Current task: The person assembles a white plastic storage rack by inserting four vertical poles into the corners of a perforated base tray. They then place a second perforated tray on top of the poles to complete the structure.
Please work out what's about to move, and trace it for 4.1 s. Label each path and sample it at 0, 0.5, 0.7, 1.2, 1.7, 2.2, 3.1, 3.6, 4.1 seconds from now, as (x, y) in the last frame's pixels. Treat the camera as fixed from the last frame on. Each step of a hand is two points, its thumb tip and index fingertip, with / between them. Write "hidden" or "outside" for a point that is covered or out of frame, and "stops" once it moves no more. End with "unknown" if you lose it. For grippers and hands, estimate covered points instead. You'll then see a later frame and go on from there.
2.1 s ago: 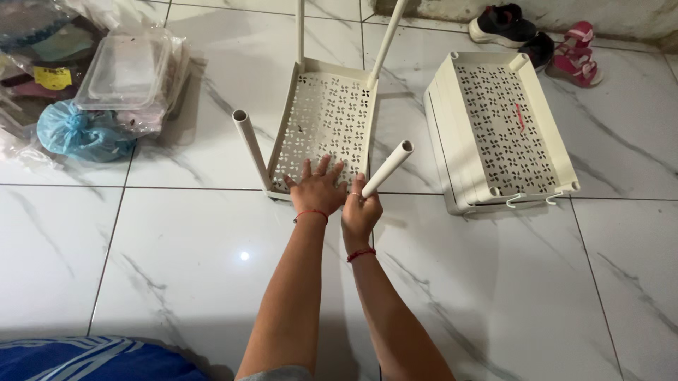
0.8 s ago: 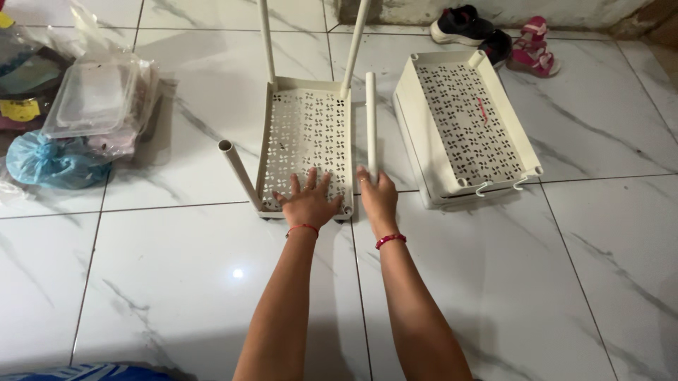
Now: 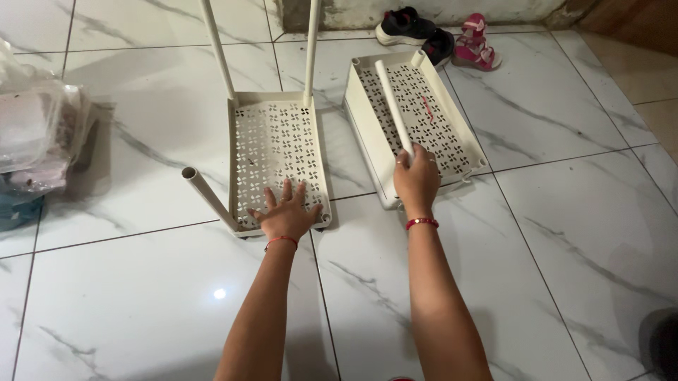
white perforated wheeled tray: (278, 162) (286, 159) (287, 158) (290, 157) (291, 158) (292, 158) (288, 172) (284, 163) (257, 162)
white plastic pole: (213, 201) (213, 201) (213, 201) (213, 201) (213, 201) (213, 201) (263, 201) (284, 194) (323, 182)
left hand: (321, 208)/(302, 184) (327, 205)/(310, 181) (328, 203)/(311, 181) (319, 194)/(312, 184) (294, 204)/(295, 202) (244, 226)/(250, 231) (255, 208)/(248, 201) (263, 207)/(262, 192) (278, 211)/(270, 211)
right hand: (403, 152)/(412, 147) (398, 155)/(400, 143) (398, 153)/(397, 147) (395, 151)/(398, 139) (343, 158)/(340, 148) (296, 188)/(288, 174) (242, 232)/(244, 225) (260, 226)/(263, 220) (294, 207)/(293, 204)

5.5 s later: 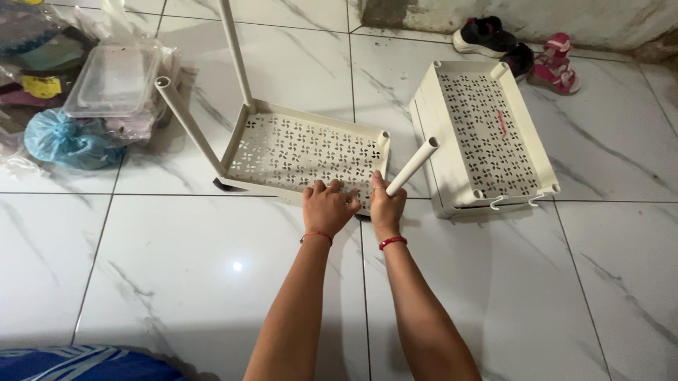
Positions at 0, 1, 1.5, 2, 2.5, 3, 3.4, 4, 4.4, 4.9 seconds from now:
white perforated wheeled tray: (305, 157) (307, 155) (306, 154) (303, 155) (305, 155) (302, 157) (300, 156) (307, 156) (316, 159) (323, 159)
white plastic pole: (408, 171) (424, 151) (398, 142) (395, 138) (423, 123) (467, 109) (466, 128) hidden hidden hidden
left hand: (352, 199)/(354, 194) (354, 200)/(353, 194) (354, 200)/(353, 193) (367, 190)/(366, 190) (387, 193)/(387, 192) (393, 199)/(393, 187) (378, 199)/(378, 176) (383, 197)/(386, 177) (388, 200)/(389, 173) (375, 200)/(381, 190)
right hand: (376, 172)/(375, 198) (381, 166)/(381, 190) (372, 170)/(371, 188) (375, 171)/(370, 185) (411, 157)/(412, 173) (462, 155)/(473, 145) (468, 162)/(478, 148) (464, 163)/(463, 153) (467, 160)/(466, 153) (450, 159)/(455, 147)

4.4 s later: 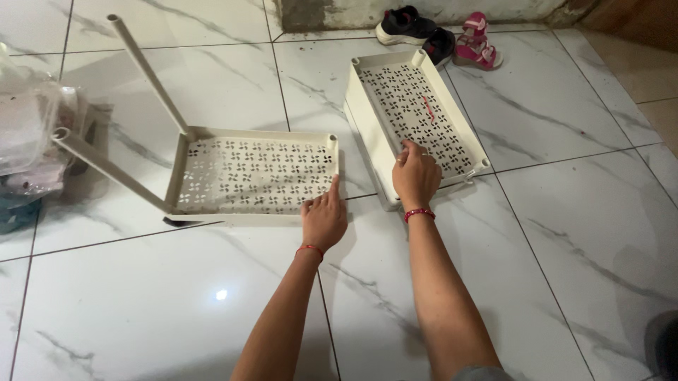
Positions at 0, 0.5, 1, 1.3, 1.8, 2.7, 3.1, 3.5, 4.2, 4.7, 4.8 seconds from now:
white perforated wheeled tray: (257, 176) (262, 175) (263, 173) (263, 173) (254, 173) (268, 164) (274, 156) (278, 147) (274, 139) (255, 156) (253, 156)
white plastic pole: (114, 173) (114, 173) (114, 173) (114, 173) (114, 173) (114, 173) (114, 173) (114, 173) (276, 178) (293, 187) (287, 187)
left hand: (339, 205)/(334, 177) (323, 207)/(328, 196) (254, 206)/(256, 198) (259, 212)/(250, 200) (253, 220)/(248, 210) (212, 218)/(184, 201) (231, 217)/(227, 204) (258, 214)/(252, 195) (301, 211)/(296, 191) (291, 205)/(288, 213) (288, 203)/(287, 195)
right hand: (406, 153)/(405, 145) (388, 155)/(390, 142) (307, 185)/(303, 175) (278, 208)/(279, 200) (292, 205)/(279, 199) (295, 215)/(287, 181) (308, 205)/(299, 172) (312, 200)/(312, 157) (291, 181)/(292, 171) (307, 183)/(307, 188) (306, 181)/(304, 189)

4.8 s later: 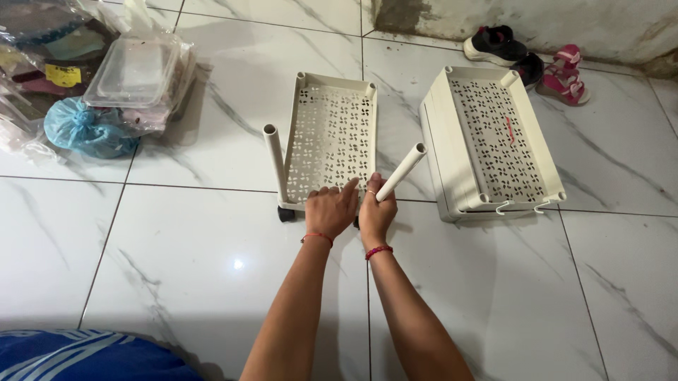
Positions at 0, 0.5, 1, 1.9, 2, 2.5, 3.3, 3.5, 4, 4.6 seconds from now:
white plastic pole: (398, 176) (394, 159) (397, 163) (397, 156) (397, 155) (401, 161) (401, 159) (404, 159) (405, 161) (412, 160)
left hand: (353, 193)/(352, 185) (349, 181)/(345, 190) (349, 181)/(336, 202) (347, 183)/(339, 202) (346, 185)/(338, 204) (349, 183)/(350, 185) (352, 189)/(352, 187) (352, 189)/(348, 193) (352, 187)/(352, 180) (352, 186)/(349, 188)
right hand: (376, 176)/(370, 183) (370, 164)/(363, 186) (375, 163)/(363, 190) (357, 172)/(358, 193) (355, 173)/(365, 195) (368, 170)/(365, 180) (363, 176)/(359, 194) (358, 180)/(364, 200) (372, 170)/(363, 185) (364, 179)/(365, 197)

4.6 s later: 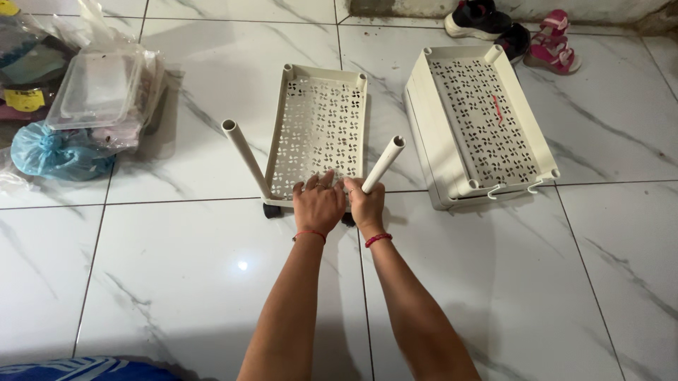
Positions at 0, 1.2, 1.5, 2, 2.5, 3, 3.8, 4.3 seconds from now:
white perforated wheeled tray: (318, 135) (321, 135) (324, 134) (322, 136) (323, 139) (326, 143) (332, 143) (332, 141)
white plastic pole: (381, 167) (383, 171) (385, 172) (381, 100) (375, 113) (410, 112) (461, 111) (446, 115)
left hand: (337, 188)/(336, 189) (338, 188)/(341, 184) (339, 189)/(341, 186) (340, 187)/(342, 182) (348, 186)/(347, 180) (357, 190)/(350, 178) (367, 189)/(361, 176) (368, 188)/(362, 176)
right hand: (349, 180)/(351, 198) (358, 173)/(349, 185) (355, 179)/(353, 196) (348, 151)/(360, 169) (358, 157)/(362, 177) (402, 148)/(402, 165) (464, 152)/(474, 140) (457, 154)/(461, 142)

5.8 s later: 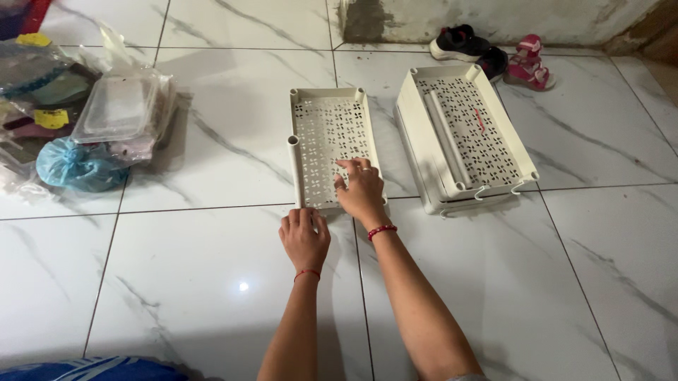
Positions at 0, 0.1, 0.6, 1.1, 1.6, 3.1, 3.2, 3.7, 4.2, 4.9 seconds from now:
white perforated wheeled tray: (336, 150) (336, 151) (333, 153) (331, 150) (297, 147) (275, 160) (276, 160) (279, 160) (283, 164) (289, 154)
white plastic pole: (297, 174) (297, 174) (291, 176) (302, 174) (334, 170) (349, 176) (350, 177) (351, 181) (356, 186) (353, 181)
left hand: (316, 214)/(314, 214) (311, 218)/(306, 216) (300, 222)/(297, 203) (310, 215)/(305, 193) (329, 213)/(323, 198) (338, 222)/(332, 217) (340, 224)/(332, 220) (331, 216)/(334, 216) (333, 223)/(337, 221) (332, 214)/(333, 217)
right hand: (338, 179)/(339, 162) (332, 189)/(329, 168) (292, 203)/(291, 190) (300, 197)/(302, 191) (321, 189)/(323, 187) (325, 188)/(334, 209) (325, 189)/(336, 211) (336, 186)/(332, 198) stops

